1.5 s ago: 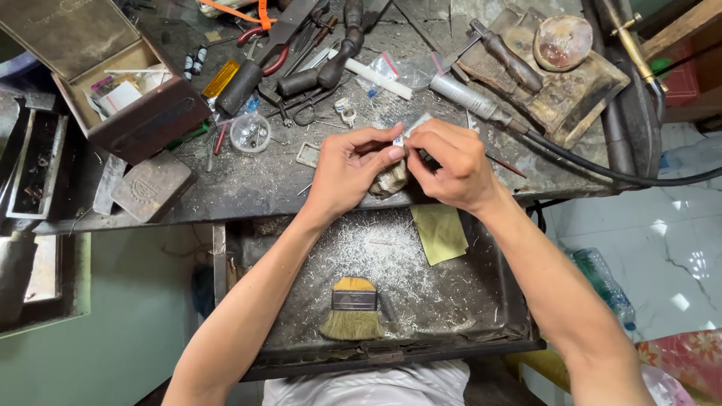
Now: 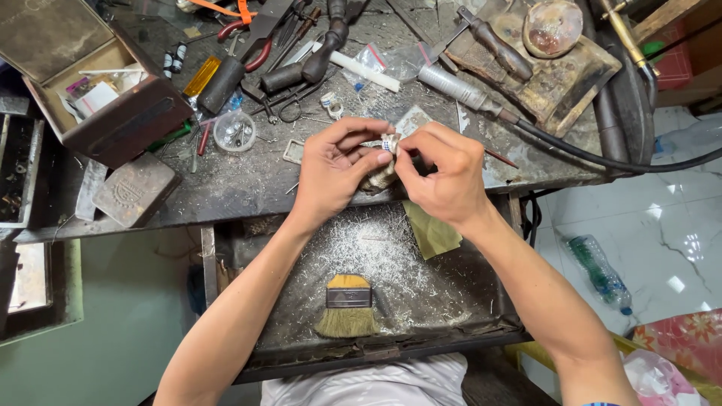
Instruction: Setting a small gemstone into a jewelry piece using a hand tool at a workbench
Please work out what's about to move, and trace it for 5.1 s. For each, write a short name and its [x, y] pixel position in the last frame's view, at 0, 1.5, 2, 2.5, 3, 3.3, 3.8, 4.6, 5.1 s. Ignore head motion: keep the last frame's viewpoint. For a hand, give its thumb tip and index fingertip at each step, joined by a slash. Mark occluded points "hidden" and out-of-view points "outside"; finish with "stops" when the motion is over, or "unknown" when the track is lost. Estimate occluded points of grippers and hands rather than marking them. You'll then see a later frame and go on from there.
silver ring with blue stones: [389, 143] [335, 113] [365, 131] [373, 134] [383, 140] stops
left hand: [393, 156]/[386, 125] [318, 119]/[321, 79] [365, 140]/[364, 101] [369, 143]/[369, 104] [370, 147]/[381, 110] [373, 152]/[382, 117] [373, 152]/[382, 119] [377, 150]/[386, 115] [376, 149]/[392, 132]
right hand: [402, 142]/[402, 153] [424, 70]/[424, 71] [418, 60]/[413, 63] [434, 104]/[443, 102] [466, 135]/[462, 130] [466, 129]/[460, 126] [444, 137]/[431, 135] [472, 158]/[457, 150] [457, 159]/[447, 156]

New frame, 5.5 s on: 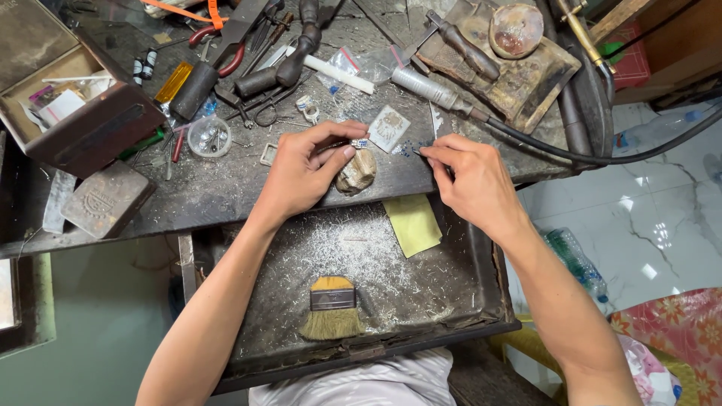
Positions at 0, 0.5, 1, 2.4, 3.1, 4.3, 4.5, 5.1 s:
left hand: [351, 151]/[365, 135] [351, 151]/[365, 134] [352, 149]/[362, 137] [352, 150]/[360, 135] [353, 147]/[356, 147] stops
right hand: [432, 158]/[423, 157] [434, 156]/[423, 153] [396, 158]/[375, 155] [387, 154]/[365, 150] [385, 154]/[365, 153] [384, 155]/[362, 157] [401, 148]/[379, 144] [385, 153]/[363, 151]

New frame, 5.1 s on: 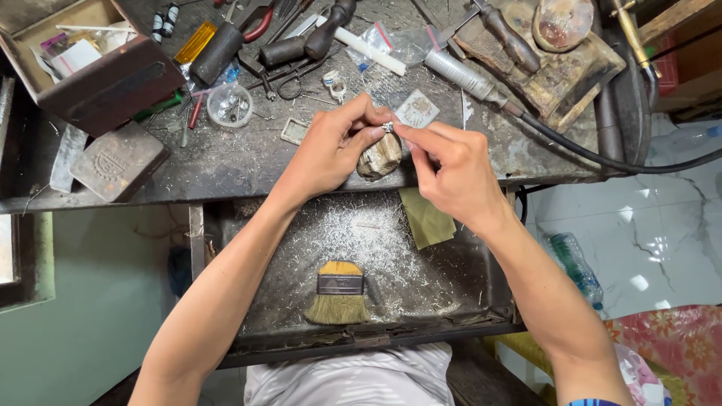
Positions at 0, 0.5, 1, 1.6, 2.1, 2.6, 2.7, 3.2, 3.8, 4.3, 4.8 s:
thin needle file with red end: hidden hidden hidden hidden hidden hidden [424, 129] [426, 136] [424, 146] [472, 126] [473, 122]
left hand: [384, 131]/[384, 129] [383, 130]/[383, 131] [383, 128]/[382, 131] [385, 130]/[381, 129] [385, 128]/[384, 131] [384, 129]/[389, 123] [382, 126]/[394, 120] [375, 120]/[389, 108] [395, 140]/[400, 121] [392, 140]/[380, 128] [398, 143]/[387, 132]
right hand: [414, 139]/[392, 134] [413, 137]/[398, 148] [417, 135]/[396, 140] [412, 133]/[392, 135] [412, 136]/[394, 145] [419, 125]/[415, 114] [411, 131]/[406, 121] [415, 123]/[410, 114] [406, 129]/[401, 124] [476, 115]/[470, 86] [473, 123]/[472, 111]

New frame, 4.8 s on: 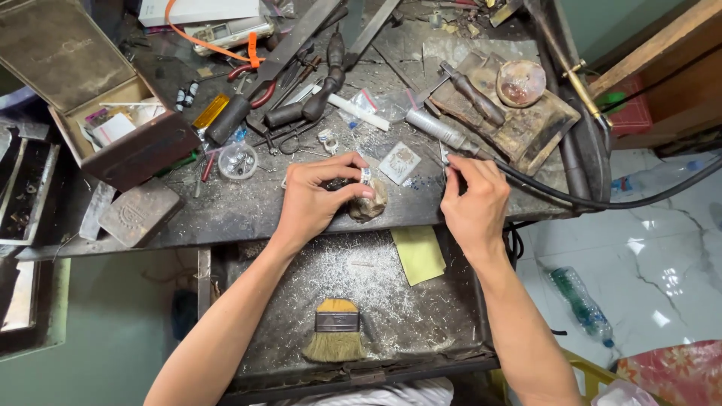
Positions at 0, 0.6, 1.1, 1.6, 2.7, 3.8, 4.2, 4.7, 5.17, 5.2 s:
silver ring with blue stones: [365, 175] [369, 175] [369, 178] [367, 180] [361, 178] [355, 186] [360, 186] [357, 186] [362, 186] [364, 186]
small setting tool with brown wooden handle: hidden hidden hidden hidden hidden hidden hidden [364, 75] [446, 141] [453, 143]
thin needle file with red end: [449, 169] [448, 171] [445, 173] [413, 169] stops
flat file with dark turned wooden handle: [319, 100] [319, 100] [319, 100] [319, 100] [327, 99] [335, 109] stops
left hand: [380, 192]/[370, 182] [375, 189]/[367, 184] [375, 192]/[367, 184] [374, 193]/[369, 182] [365, 190]/[359, 186] [365, 198]/[347, 189] [364, 200]/[347, 188] [371, 202]/[352, 182] stops
right hand: [450, 170]/[448, 160] [446, 169]/[443, 161] [447, 169]/[444, 160] [421, 180]/[418, 187] [335, 60]/[342, 56] [270, 48]/[275, 36] [278, 23]/[274, 1] [373, 58]/[356, 56] [462, 125]/[442, 120] [469, 127]/[450, 120]

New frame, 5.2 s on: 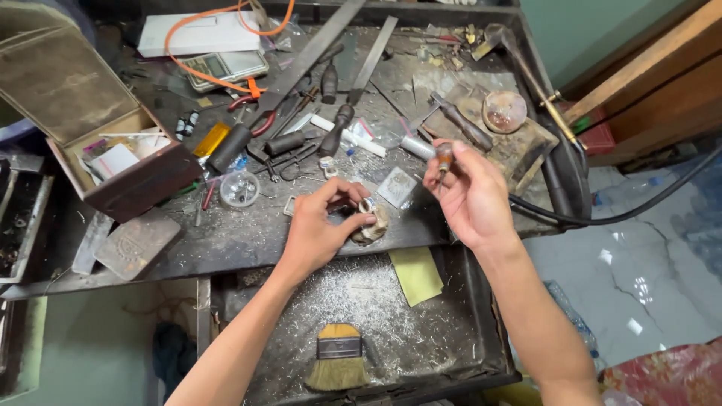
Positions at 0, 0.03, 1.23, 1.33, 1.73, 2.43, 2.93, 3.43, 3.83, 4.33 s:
small setting tool with brown wooden handle: [443, 161] [450, 163] [409, 225] [410, 228] [418, 223] [415, 217] stops
left hand: [375, 217]/[359, 201] [376, 217]/[359, 200] [369, 198]/[381, 195] [368, 196]/[381, 193] [372, 199]/[383, 191] [374, 195]/[382, 194] stops
right hand: [458, 146]/[438, 142] [465, 148]/[446, 142] [401, 228]/[395, 216] [399, 228]/[391, 217] [401, 215]/[389, 205] [399, 211]/[387, 209] [399, 210]/[385, 207] [399, 211]/[385, 209] [400, 210]/[387, 209] [400, 207]/[390, 212]

